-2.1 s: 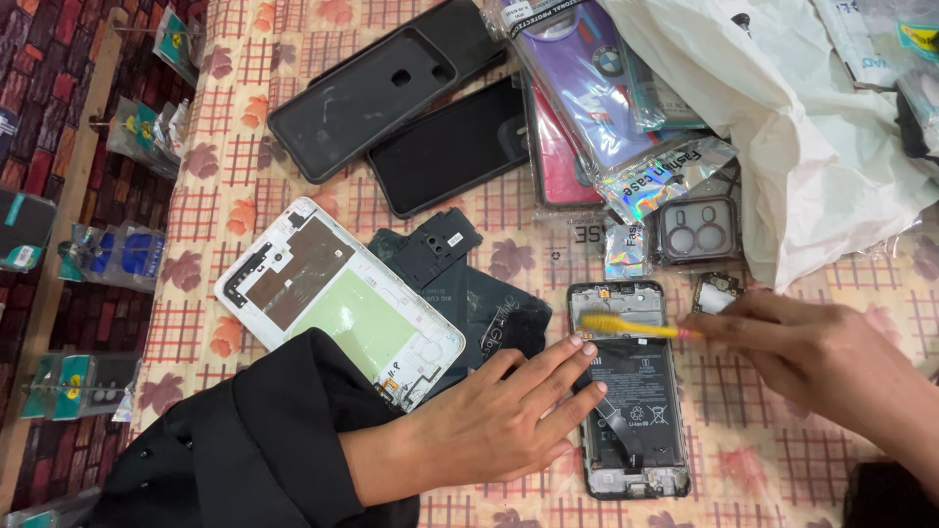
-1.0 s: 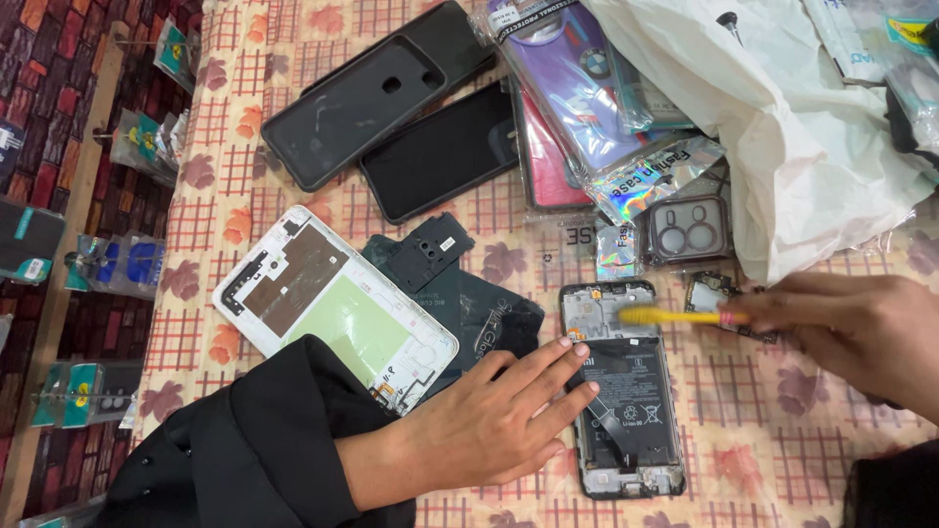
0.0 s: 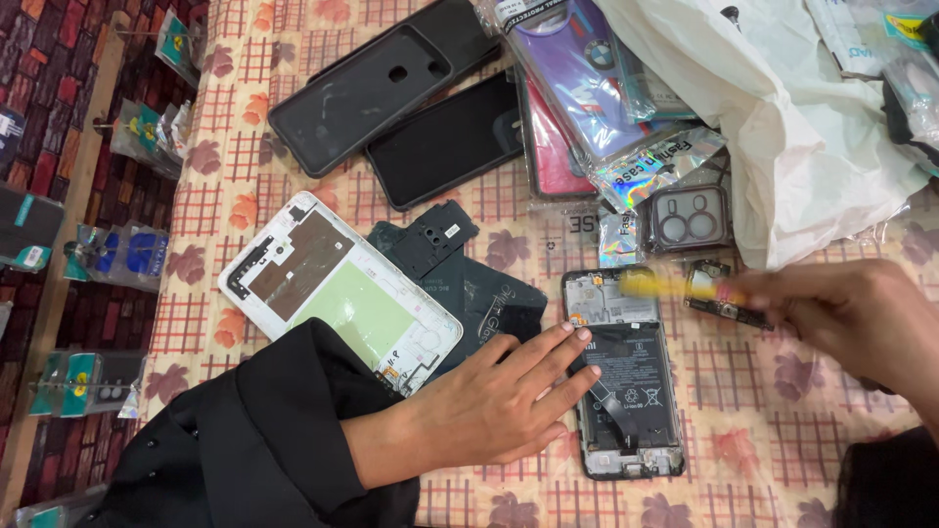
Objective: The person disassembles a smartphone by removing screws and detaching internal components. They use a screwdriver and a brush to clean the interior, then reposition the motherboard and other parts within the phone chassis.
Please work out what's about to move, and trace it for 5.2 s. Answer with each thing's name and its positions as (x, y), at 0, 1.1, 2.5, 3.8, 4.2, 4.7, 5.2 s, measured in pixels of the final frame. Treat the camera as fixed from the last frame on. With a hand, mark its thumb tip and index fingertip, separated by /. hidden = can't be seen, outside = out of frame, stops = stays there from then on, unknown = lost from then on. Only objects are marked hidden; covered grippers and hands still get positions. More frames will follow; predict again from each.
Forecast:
yellow and pink toothbrush: (722, 293) (668, 333) (691, 318) (725, 290) (708, 328) (722, 319) (754, 314)
right hand: (781, 295)/(740, 278) (726, 339)/(683, 313) (706, 329)/(700, 302) (728, 314)/(729, 290) (709, 330)/(703, 302) (725, 317)/(725, 302) (762, 338)/(750, 321)

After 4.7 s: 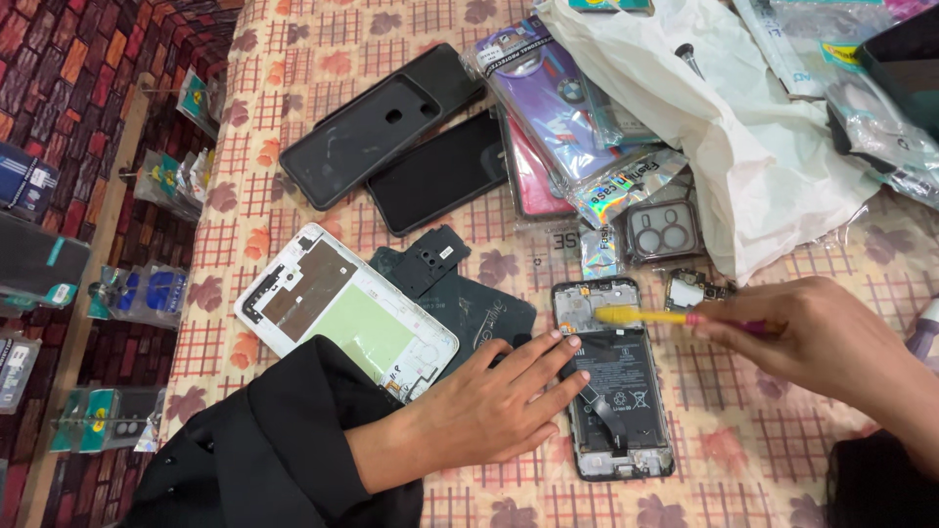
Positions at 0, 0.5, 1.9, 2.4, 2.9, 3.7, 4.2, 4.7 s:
yellow and pink toothbrush: (693, 320) (726, 316) (795, 310) (869, 248) (844, 274) stops
phone motherboard: (698, 292) (698, 292) (698, 292) (698, 292) (709, 302) (629, 334) (585, 308) (580, 312)
right hand: (703, 322)/(703, 308) (740, 341)/(731, 326) (823, 324)/(794, 304) (854, 248)/(851, 231) (696, 327)/(701, 274) (649, 367)/(626, 313) (593, 334)/(559, 298) (594, 338)/(569, 294)

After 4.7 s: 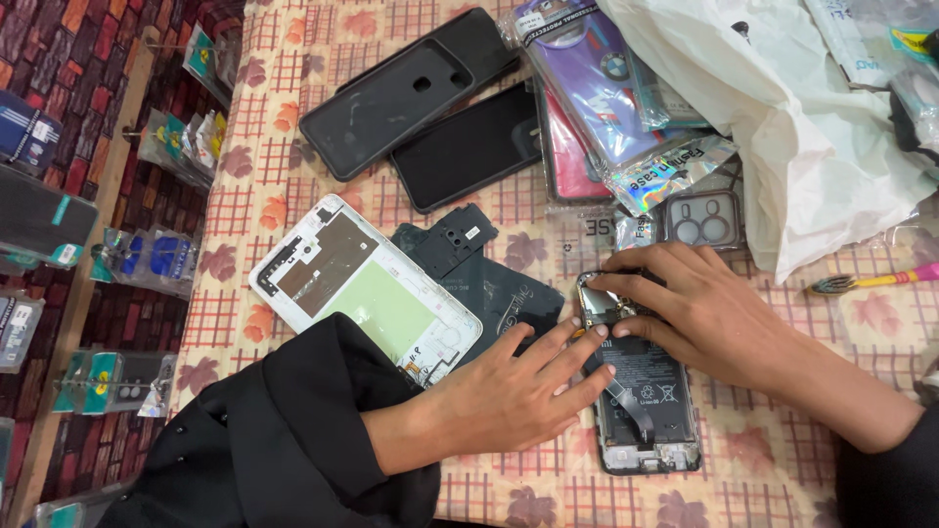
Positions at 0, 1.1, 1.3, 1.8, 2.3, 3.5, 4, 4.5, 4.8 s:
phone motherboard: (610, 302) (617, 295) (618, 297) (619, 299) (626, 297) stops
left hand: (578, 416)/(602, 365) (575, 415)/(599, 358) (572, 416)/(596, 349) (572, 417)/(594, 333) (572, 417)/(599, 338) (574, 420)/(597, 344) stops
right hand: (621, 329)/(598, 282) (633, 324)/(608, 293) (646, 337)/(619, 294) (664, 339)/(648, 318) (688, 325)/(671, 324) (679, 329)/(673, 314) (661, 335)/(662, 319) (670, 332)/(658, 309) (685, 331)/(676, 314)

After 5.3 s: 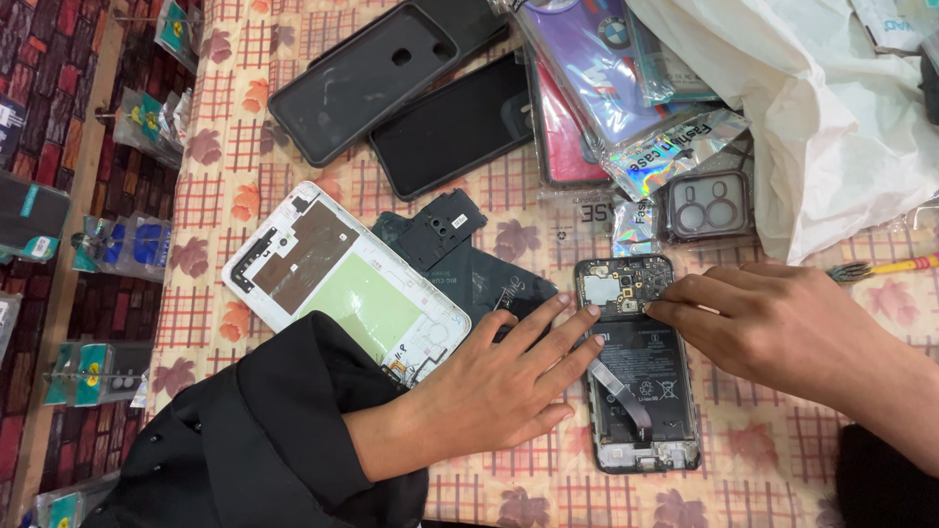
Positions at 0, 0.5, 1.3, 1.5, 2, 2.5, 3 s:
left hand: (565, 413)/(590, 338) (565, 414)/(589, 339) (570, 396)/(596, 354) (579, 401)/(610, 377) (562, 370)/(589, 338) (549, 373)/(589, 313) (544, 364)/(584, 310)
right hand: (694, 332)/(656, 308) (695, 335)/(660, 310) (676, 310)/(662, 298) (670, 363)/(637, 346) (651, 375)/(622, 355) (639, 380)/(617, 362) (642, 387)/(610, 359)

